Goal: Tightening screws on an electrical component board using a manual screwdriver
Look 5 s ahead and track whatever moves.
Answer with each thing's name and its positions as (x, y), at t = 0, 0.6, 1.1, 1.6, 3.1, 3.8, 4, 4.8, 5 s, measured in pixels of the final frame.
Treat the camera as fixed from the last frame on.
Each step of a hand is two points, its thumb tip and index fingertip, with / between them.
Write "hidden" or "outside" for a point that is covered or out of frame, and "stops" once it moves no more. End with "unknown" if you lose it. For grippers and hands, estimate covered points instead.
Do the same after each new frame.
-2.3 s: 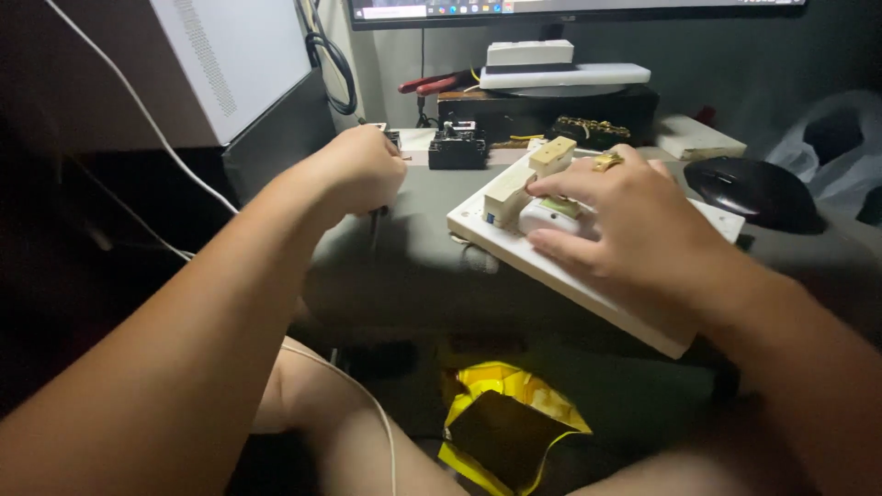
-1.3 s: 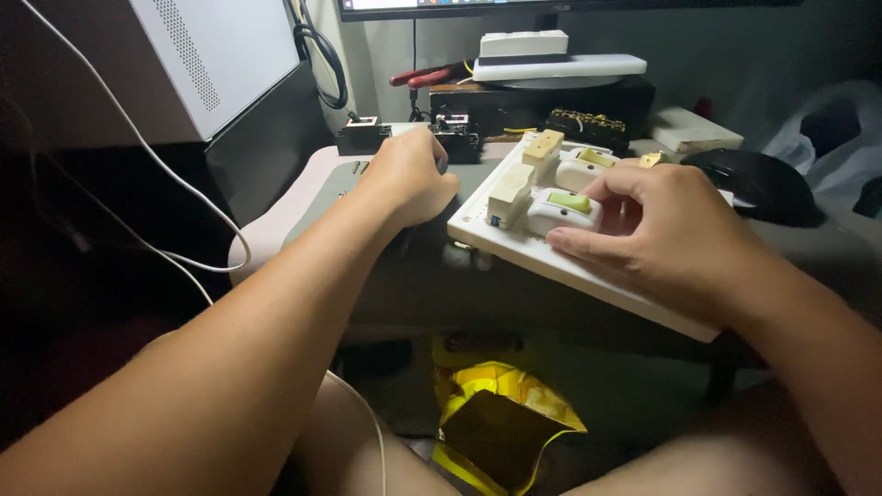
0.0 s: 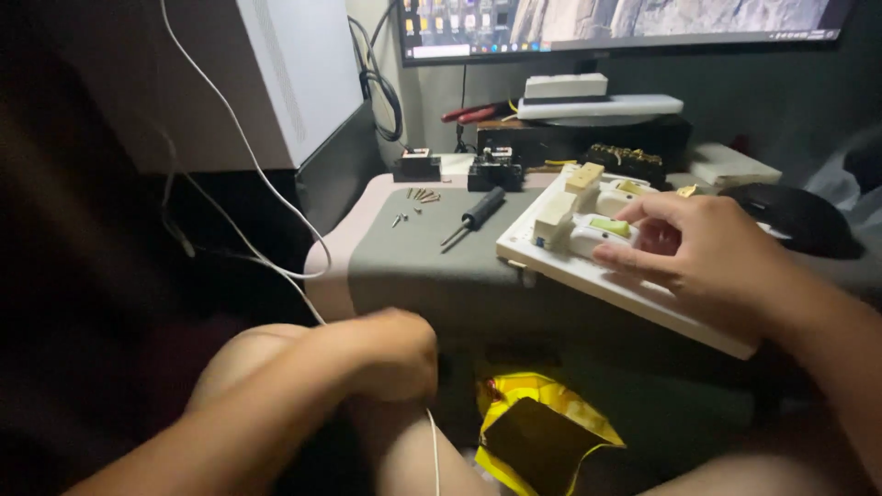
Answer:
thick black-handled screwdriver: (475, 218) (475, 218) (475, 218) (475, 218) (772, 152) (697, 179) stops
slim precision screwdriver with blue cap: hidden hidden hidden hidden (381, 114) (446, 119) (593, 109) (593, 148) (593, 157)
left hand: (430, 366)/(426, 375) (443, 376)/(413, 419) (337, 371)/(332, 383) (317, 292)/(315, 300) (369, 125)/(400, 139) (430, 128)/(459, 144) (549, 129)/(568, 155) (611, 141)/(583, 124) (627, 148)/(581, 94)
right hand: (599, 258)/(614, 235) (607, 262)/(619, 236) (602, 252)/(615, 228) (606, 237)/(612, 208) (741, 146)/(767, 154) (732, 96)/(729, 96) (685, 93)/(651, 100) (596, 281)/(602, 231) (593, 274)/(602, 247)

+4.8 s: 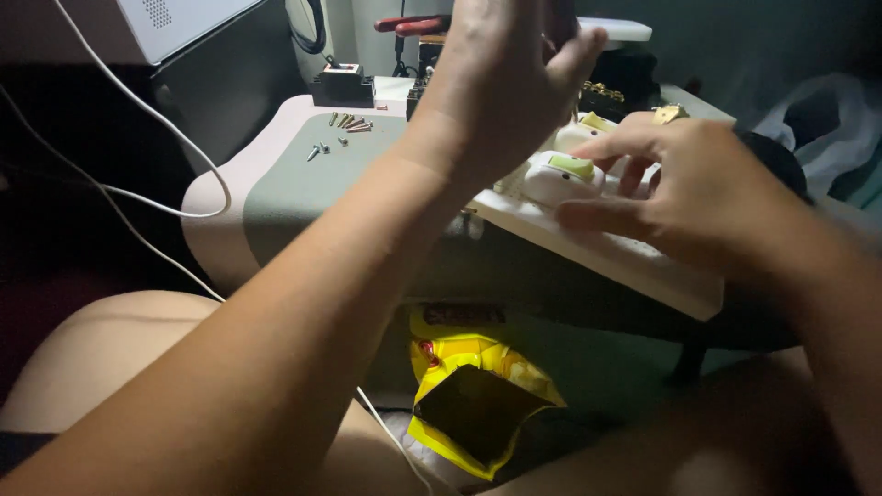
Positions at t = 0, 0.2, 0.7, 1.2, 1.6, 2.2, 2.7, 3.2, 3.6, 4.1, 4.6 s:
slim precision screwdriver with blue cap: (570, 51) (567, 64) (599, 64) (627, 36) (621, 33) (630, 46) (608, 52) (620, 54) (626, 47) (642, 44) (635, 37)
small metal screw: hidden hidden hidden hidden hidden hidden (589, 174) (595, 176) (602, 175) (609, 172) (607, 169)
left hand: (593, 41)/(563, 10) (608, 56)/outside (615, 61)/outside (628, 69)/outside (615, 59)/outside (628, 71)/outside (609, 77)/outside (628, 97)/outside (631, 64)/outside (651, 56)/outside (646, 47)/outside
right hand: (561, 222)/(569, 163) (557, 214)/(567, 182) (568, 210)/(575, 184) (566, 209)/(578, 181) (570, 209)/(578, 178) (568, 216)/(578, 180) (568, 200)/(580, 166) (564, 207)/(583, 185) (567, 205)/(576, 187) (576, 198)/(584, 179) (576, 201)/(585, 175)

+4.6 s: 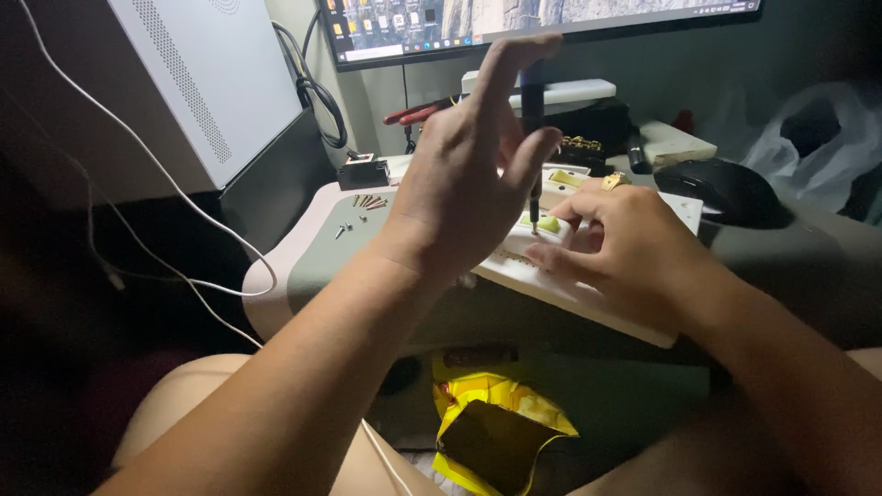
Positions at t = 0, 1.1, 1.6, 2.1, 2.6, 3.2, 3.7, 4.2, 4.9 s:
slim precision screwdriver with blue cap: (532, 138) (546, 141) (552, 132) (545, 142) (544, 140) (543, 144) (539, 141) (539, 142) (528, 140)
left hand: (547, 140)/(548, 48) (548, 136)/(564, 37) (559, 145)/(580, 43) (562, 147)/(575, 40) (560, 146)/(574, 42) (556, 160)/(574, 49) (562, 157)/(560, 43) (550, 153)/(565, 45) (535, 142)/(545, 41)
right hand: (528, 256)/(543, 231) (531, 263)/(544, 228) (531, 236)/(545, 210) (529, 245)/(551, 210) (530, 245)/(562, 214) (531, 247)/(558, 214) (534, 246)/(563, 217) (536, 245)/(561, 220) (532, 245)/(551, 223)

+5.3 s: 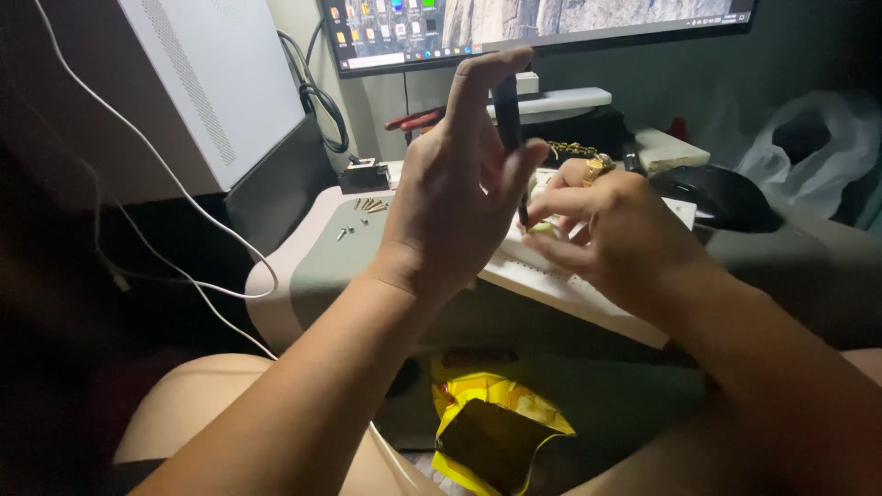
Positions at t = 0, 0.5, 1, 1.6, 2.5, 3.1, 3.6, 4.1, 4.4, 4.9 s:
thick black-handled screwdriver: (631, 157) (631, 157) (631, 157) (631, 157) (631, 157) (633, 163) (630, 132) (500, 122) (467, 131) (517, 124)
slim precision screwdriver with blue cap: (513, 145) (329, 164) (277, 180) (272, 185) (355, 197) (413, 217) (405, 217) hidden hidden hidden
small metal screw: (525, 231) hidden hidden (372, 155) hidden hidden hidden (359, 223) hidden hidden
left hand: (537, 148)/(516, 59) (317, 148)/(278, 109) (259, 163)/(218, 148) (253, 169)/(207, 151) (362, 201)/(356, 191) (405, 224)/(418, 211) (397, 216)/(412, 211) (532, 140)/(483, 59) (503, 74)/(480, 39) (555, 107)/(513, 32)
right hand: (529, 247)/(522, 232) (530, 238)/(520, 235) (502, 213)/(526, 230) (398, 159)/(416, 169) (601, 135)/(636, 141) (619, 154)/(653, 157) (630, 125)/(660, 136) (536, 57)/(552, 65) (762, 129)/(747, 191) (603, 268)/(584, 243)

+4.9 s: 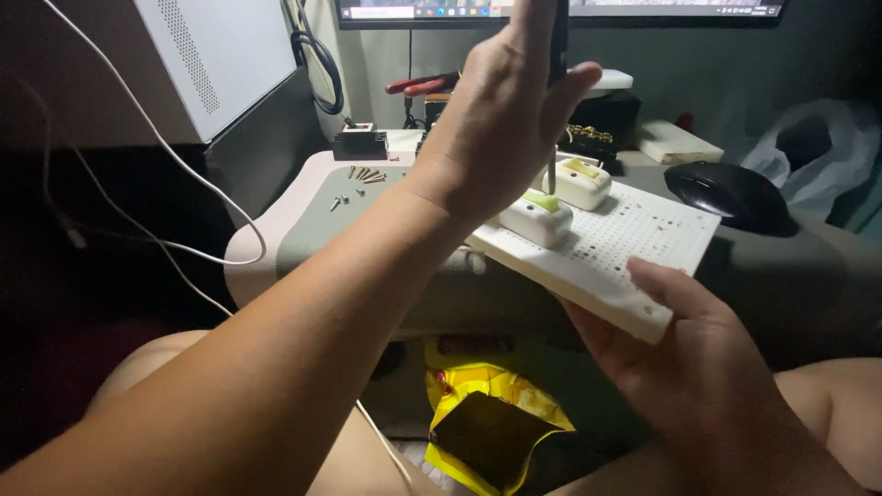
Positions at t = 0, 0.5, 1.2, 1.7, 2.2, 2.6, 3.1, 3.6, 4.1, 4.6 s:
white perforated switch board: (604, 237) (650, 220) (705, 188) (717, 192) (722, 196) (706, 200) (697, 203) (708, 201) (705, 203) (692, 199)
thick black-handled screwdriver: (555, 90) (548, 88) (515, 202) (536, 190) (542, 202) (540, 204) (526, 221) (532, 210) (529, 212) (519, 207)
left hand: (596, 76)/outside (576, 75)/outside (522, 220)/(510, 199) (531, 216)/(528, 179) (537, 232)/(525, 195) (546, 213)/(514, 222) (536, 211)/(507, 234) (541, 206)/(506, 232) (532, 206)/(494, 223) (521, 224)/(485, 215)
right hand: (634, 258)/(607, 230) (705, 313)/(648, 198) (745, 260)/(730, 118) (738, 305)/(699, 163) (744, 305)/(728, 156) (715, 320)/(664, 277) (709, 299)/(651, 224) (697, 318)/(663, 270) (701, 316)/(663, 309) (704, 322)/(690, 332)

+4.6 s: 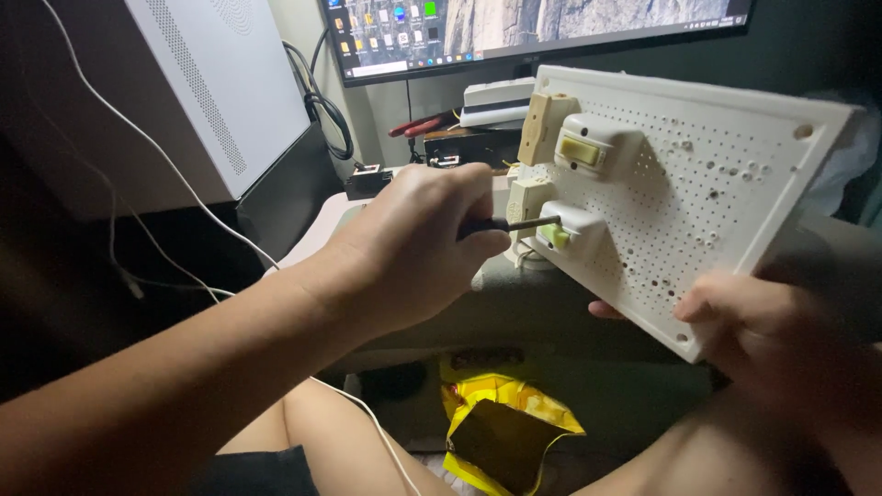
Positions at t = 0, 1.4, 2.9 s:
thick black-handled screwdriver: (488, 226) (483, 249) (488, 223)
right hand: (694, 314)/(685, 325) (682, 303)/(640, 256) (686, 307)/(665, 311)

